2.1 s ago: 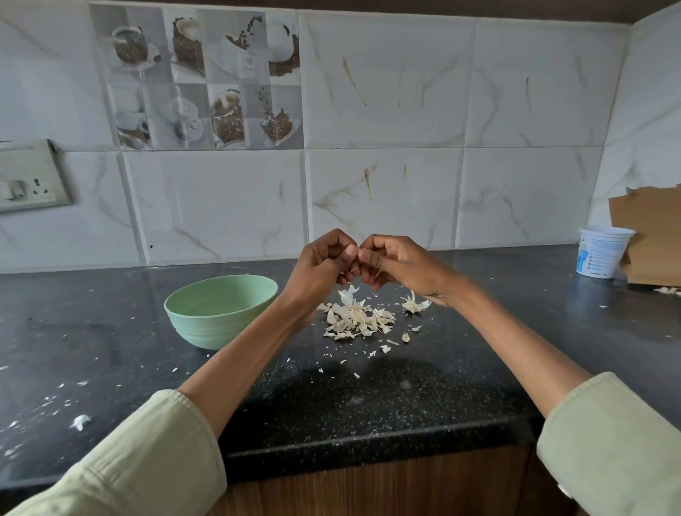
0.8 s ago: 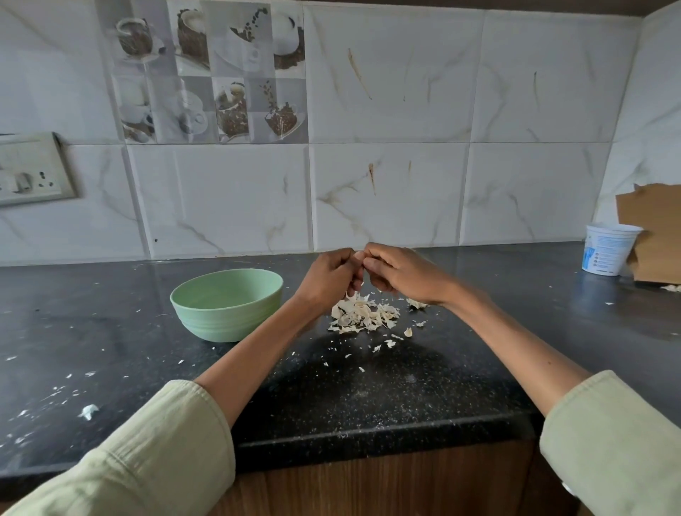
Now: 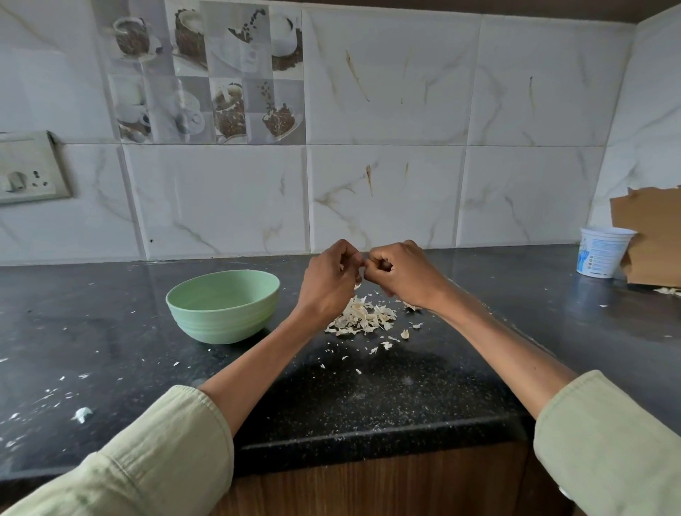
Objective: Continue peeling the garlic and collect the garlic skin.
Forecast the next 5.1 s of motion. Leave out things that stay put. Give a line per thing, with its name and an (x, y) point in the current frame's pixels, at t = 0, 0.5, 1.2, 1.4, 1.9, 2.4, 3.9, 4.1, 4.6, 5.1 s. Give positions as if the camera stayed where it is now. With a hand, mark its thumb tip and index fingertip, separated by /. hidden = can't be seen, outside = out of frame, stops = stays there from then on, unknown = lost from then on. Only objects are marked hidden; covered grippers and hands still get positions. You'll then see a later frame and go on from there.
left hand: (357, 256)/(360, 267) (352, 263)/(359, 266) (369, 267)/(359, 261) (372, 273)/(357, 265) (366, 264)/(358, 263) (368, 264)/(362, 263) (370, 270)/(366, 268) (355, 273)/(362, 262) (342, 275)/(359, 266) (354, 264)/(351, 257)
right hand: (365, 267)/(380, 281) (364, 272)/(381, 284) (364, 261)/(366, 264) (364, 257)/(367, 257) (365, 256)/(366, 251) (368, 252)/(369, 253) (369, 258)/(379, 279) (374, 255)/(373, 274) (364, 248)/(385, 278) (369, 255)/(357, 259)

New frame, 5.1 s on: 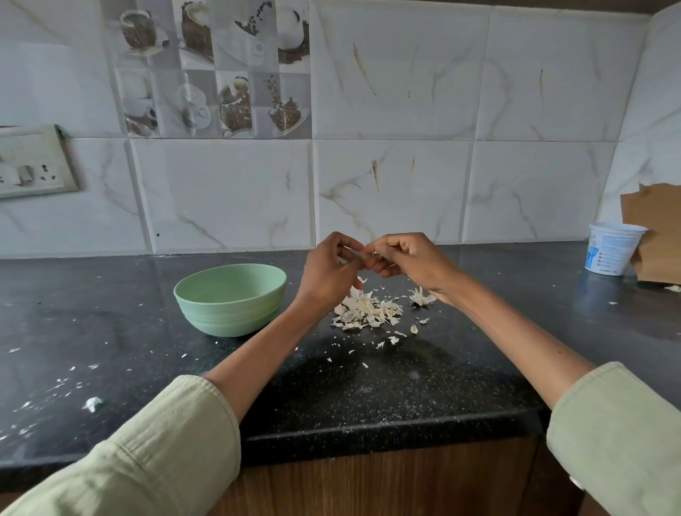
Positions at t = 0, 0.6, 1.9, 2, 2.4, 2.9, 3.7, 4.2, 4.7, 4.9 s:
left hand: (361, 259)/(358, 252) (363, 245)/(361, 249) (365, 247)/(366, 248) (367, 248)/(368, 248) (372, 250)/(372, 242) (365, 243)/(368, 241) (367, 244)/(364, 244) (366, 251)/(368, 251) (368, 249)/(370, 249) (361, 245)/(364, 244)
right hand: (376, 250)/(364, 254) (372, 249)/(374, 241) (374, 253)/(375, 249) (373, 254)/(376, 252) (371, 250)/(378, 251) (368, 244)/(376, 251) (373, 249)/(373, 248) (372, 260)/(376, 258) (372, 254)/(379, 256) (380, 235)/(381, 256)

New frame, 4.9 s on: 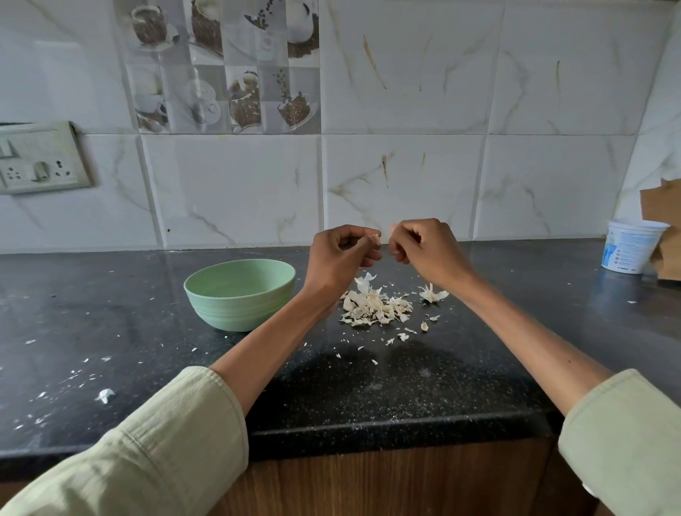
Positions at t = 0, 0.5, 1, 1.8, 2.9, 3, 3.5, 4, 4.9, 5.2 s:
left hand: (371, 240)/(374, 240) (370, 242)/(371, 241) (378, 248)/(378, 247) (376, 242)/(378, 243) (366, 253)/(375, 246) (372, 248)/(376, 242) (390, 255)/(378, 242) (377, 249)/(377, 245) (382, 245)/(371, 244) (375, 247)/(370, 243)
right hand: (390, 231)/(391, 252) (378, 244)/(381, 244) (384, 252)/(388, 254) (388, 232)/(386, 243) (386, 228)/(396, 257) (385, 231)/(394, 260) (388, 238)/(378, 240) (386, 245)/(375, 234) (383, 242)/(380, 244) (380, 245)/(378, 244)

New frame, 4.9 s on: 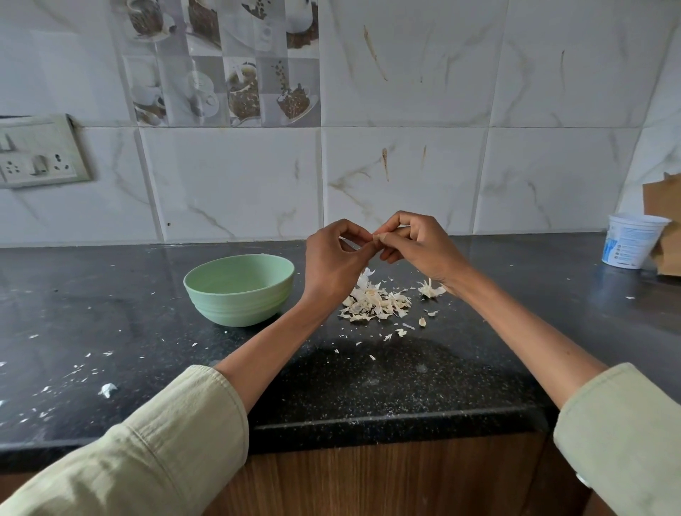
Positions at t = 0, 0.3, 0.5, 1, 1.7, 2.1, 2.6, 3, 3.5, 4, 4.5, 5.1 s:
left hand: (380, 241)/(370, 240) (374, 242)/(369, 238) (378, 242)/(371, 239) (381, 245)/(375, 243) (373, 243)/(370, 243) (373, 244)/(371, 246) (375, 248)/(374, 249) (376, 243)/(376, 248) (380, 243)/(383, 248) (368, 242)/(369, 243) (370, 250)/(362, 239) (374, 246)/(363, 237)
right hand: (382, 238)/(379, 239) (379, 241)/(377, 240) (380, 240)/(379, 242) (381, 244)/(384, 243) (382, 248)/(379, 245) (380, 253)/(379, 252) (378, 258)/(380, 258) (377, 251)/(382, 253) (380, 245)/(384, 247) (396, 232)/(391, 249) (375, 247)/(375, 241) (375, 253)/(379, 236)

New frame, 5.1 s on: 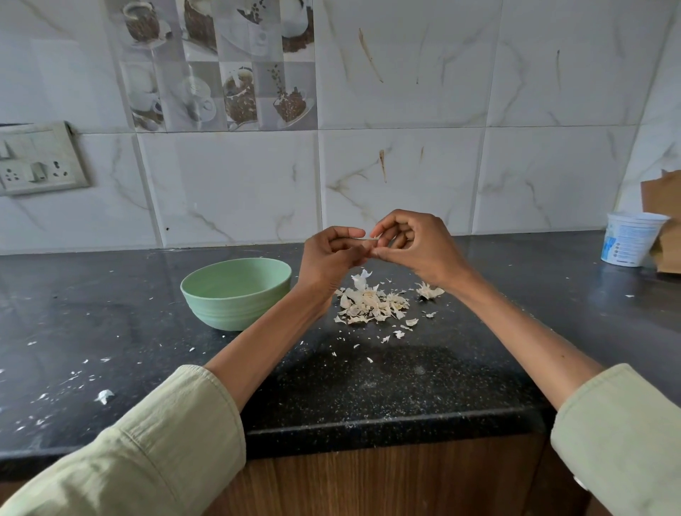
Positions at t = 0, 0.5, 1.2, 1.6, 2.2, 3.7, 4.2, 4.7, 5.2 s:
piece of garlic skin: hidden hidden (376, 248) (380, 246) (379, 282) hidden hidden hidden hidden
left hand: (371, 248)/(360, 239) (362, 239)/(353, 231) (367, 251)/(363, 246) (353, 247)/(351, 238) (285, 250)/(291, 247) (358, 259)/(363, 262) (375, 261)/(373, 264) (364, 257)/(363, 264) (361, 254)/(361, 267)
right hand: (372, 255)/(376, 238) (365, 252)/(371, 237) (378, 249)/(379, 245) (377, 251)/(382, 246) (382, 286)/(379, 279) (381, 276)/(381, 273) (383, 267)/(382, 266) (394, 270)/(396, 267) (394, 284)/(392, 284)

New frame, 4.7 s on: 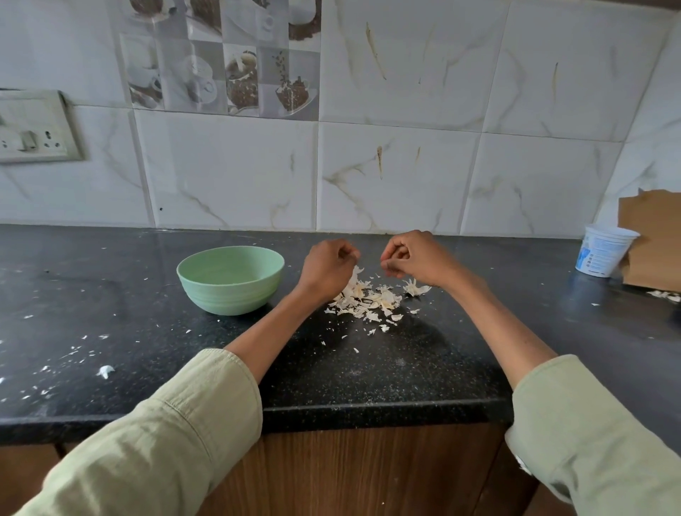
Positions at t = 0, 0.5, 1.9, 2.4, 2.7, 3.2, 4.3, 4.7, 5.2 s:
left hand: (356, 253)/(355, 259) (354, 250)/(352, 262) (365, 240)/(362, 237) (365, 238)/(358, 240) (362, 243)/(361, 239) (358, 240)/(359, 233) (360, 249)/(363, 246) (365, 243)/(365, 241) (354, 239)/(357, 239)
right hand: (383, 267)/(386, 264) (382, 280)/(381, 280) (371, 233)/(370, 235) (370, 238)/(375, 246) (368, 239)/(371, 231) (367, 243)/(373, 239) (370, 250)/(373, 245) (370, 249)/(372, 245) (368, 238)/(376, 241)

